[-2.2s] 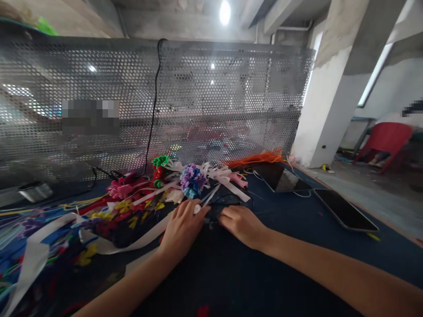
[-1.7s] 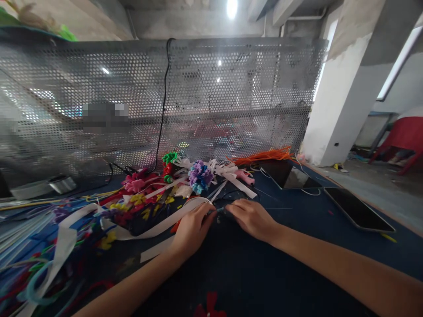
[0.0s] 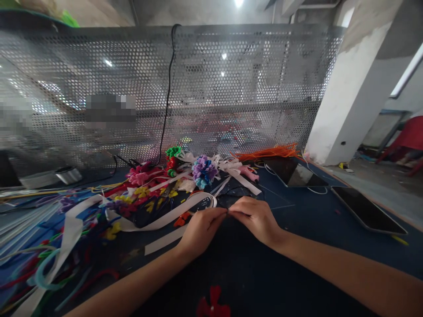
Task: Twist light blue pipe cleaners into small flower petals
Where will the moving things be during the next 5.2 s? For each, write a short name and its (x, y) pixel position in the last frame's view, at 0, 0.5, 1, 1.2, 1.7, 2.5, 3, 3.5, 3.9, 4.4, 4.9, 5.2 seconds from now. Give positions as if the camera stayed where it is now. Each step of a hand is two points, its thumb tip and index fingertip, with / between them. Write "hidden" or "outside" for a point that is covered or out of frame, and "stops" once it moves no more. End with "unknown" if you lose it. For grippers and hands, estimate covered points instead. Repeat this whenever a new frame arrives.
light blue pipe cleaner on thin wire: (228, 211) (228, 211) (230, 214) (231, 214) (232, 216) (229, 215) (221, 248) stops
pink hot glue gun: (249, 173) (249, 173) (249, 173) (249, 173) (249, 173) (249, 173) (255, 160) (260, 149) (265, 172) (257, 163) (264, 153) (265, 150)
long white ribbon: (157, 225) (157, 225) (157, 225) (157, 225) (157, 225) (157, 225) (157, 225) (157, 225) (157, 225) (198, 191) (219, 181) (219, 181)
long orange pipe cleaner: hidden hidden hidden hidden hidden hidden hidden hidden hidden (240, 160) (240, 160) (245, 145)
left hand: (225, 215)/(231, 217) (225, 213)/(230, 215) (226, 216)/(231, 218) (228, 219)/(233, 220) (227, 220)/(232, 221) (226, 220)/(226, 227) (232, 174)/(235, 170) (211, 165)/(214, 162) (220, 168)/(227, 167) (231, 204)/(232, 200) (224, 176)/(222, 174) (237, 166)/(235, 155)
right hand: (233, 213)/(228, 213) (233, 211)/(232, 214) (238, 219)/(235, 220) (238, 216)/(233, 216) (241, 220)/(236, 218) (235, 227)/(233, 218) (242, 171)/(244, 166) (258, 154)/(258, 156) (254, 175)/(253, 180) (248, 171)/(249, 175) (256, 161)/(252, 169) (260, 157)/(254, 163)

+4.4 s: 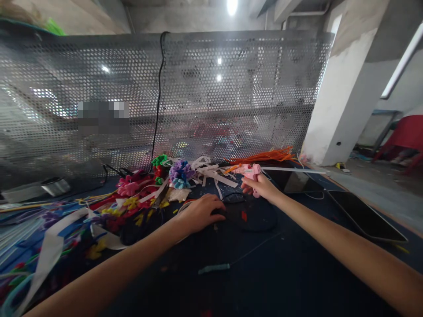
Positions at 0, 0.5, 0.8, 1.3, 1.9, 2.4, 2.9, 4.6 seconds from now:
pink hot glue gun: (251, 172) (256, 161) (257, 159) (283, 138) (306, 122) (258, 161) (249, 167) (251, 205)
long white ribbon: (185, 208) (206, 198) (206, 198) (206, 198) (206, 198) (206, 198) (206, 198) (144, 230)
long orange pipe cleaner: (233, 168) (233, 168) (238, 152) (242, 124) hidden hidden hidden hidden
left hand: (224, 216)/(225, 211) (218, 185)/(216, 182) (230, 174)/(229, 163) (225, 139)/(228, 142) (262, 147)/(260, 143) (248, 156)/(247, 151) (240, 170)/(236, 172) (191, 210)/(193, 211)
right hand: (242, 179)/(243, 184) (249, 170)/(246, 178) (252, 166)/(247, 172) (280, 140)/(273, 148) (300, 125)/(291, 136) (251, 166)/(248, 160) (247, 174)/(247, 172) (267, 199)/(255, 193)

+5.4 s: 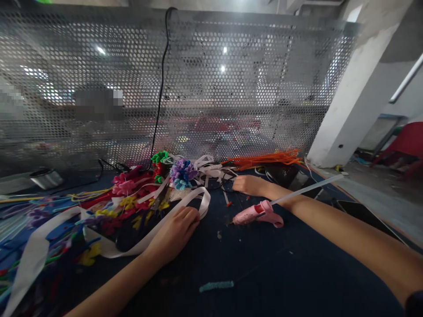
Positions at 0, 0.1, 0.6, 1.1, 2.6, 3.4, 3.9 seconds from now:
long white ribbon: (149, 238) (148, 238) (146, 241) (146, 240) (147, 240) (141, 248) (149, 244)
small orange pipe cleaner scrap: (229, 204) (229, 204) (229, 204) (229, 204) hidden (306, 192) hidden
left hand: (198, 221)/(201, 224) (198, 221)/(201, 224) (195, 216)/(196, 218) (195, 218)/(195, 220) (195, 218)/(195, 221) (198, 222)/(201, 221) (221, 243)/(215, 242)
right hand: (237, 190)/(237, 194) (237, 187)/(235, 190) (240, 183)/(237, 186) (240, 187)/(241, 192) (250, 196)/(246, 198) (306, 198)/(306, 204) unknown

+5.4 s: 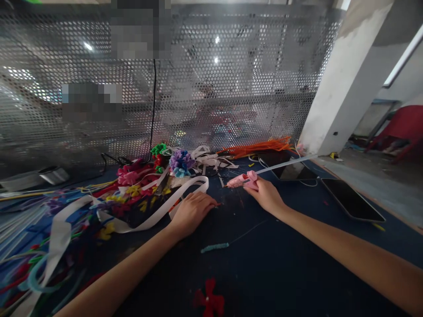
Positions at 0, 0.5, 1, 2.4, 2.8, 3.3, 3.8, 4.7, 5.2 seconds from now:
left hand: (214, 205)/(216, 206) (205, 190)/(208, 191) (201, 202)/(201, 202) (201, 200)/(215, 205) (201, 197)/(220, 209) (214, 206)/(227, 209) (234, 244)/(248, 240) (245, 261)/(253, 255) outside
right hand: (246, 187)/(246, 178) (256, 193)/(259, 182) (225, 207)/(222, 208) (217, 212)/(216, 215) (217, 230)/(217, 229) outside (341, 201)/(335, 206) (385, 243)/(377, 234) (282, 292)/outside

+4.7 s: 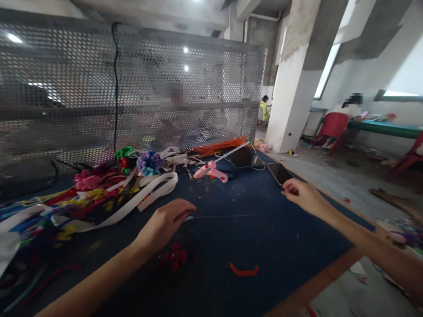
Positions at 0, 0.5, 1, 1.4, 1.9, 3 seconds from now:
light blue pipe cleaner on thin wire: (190, 218) (190, 218) (189, 220) (190, 221) (194, 222) (207, 194)
left hand: (193, 215)/(199, 211) (212, 241)/(231, 231) (188, 228)/(187, 221) (185, 224)/(185, 226) (185, 224)/(185, 225) (173, 236)/(179, 223)
right hand: (284, 193)/(282, 190) (212, 223)/(209, 239) (330, 271)/(307, 259) (220, 183)/(219, 180) (215, 183)/(215, 180) (214, 201)/(212, 206)

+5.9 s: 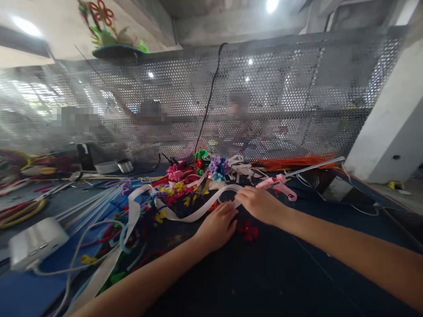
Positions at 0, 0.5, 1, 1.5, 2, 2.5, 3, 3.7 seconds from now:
long white ribbon: (200, 212) (200, 212) (200, 212) (200, 212) (200, 212) (200, 212) (208, 210) (138, 202)
left hand: (236, 222)/(241, 212) (230, 230)/(235, 224) unknown
right hand: (243, 201)/(239, 204) (199, 185)/(201, 184) (119, 187)/(118, 186) (216, 187)/(215, 190) (281, 222)/(284, 225) (250, 210)/(247, 208) (138, 235)/(140, 224) (121, 226)/(117, 223)

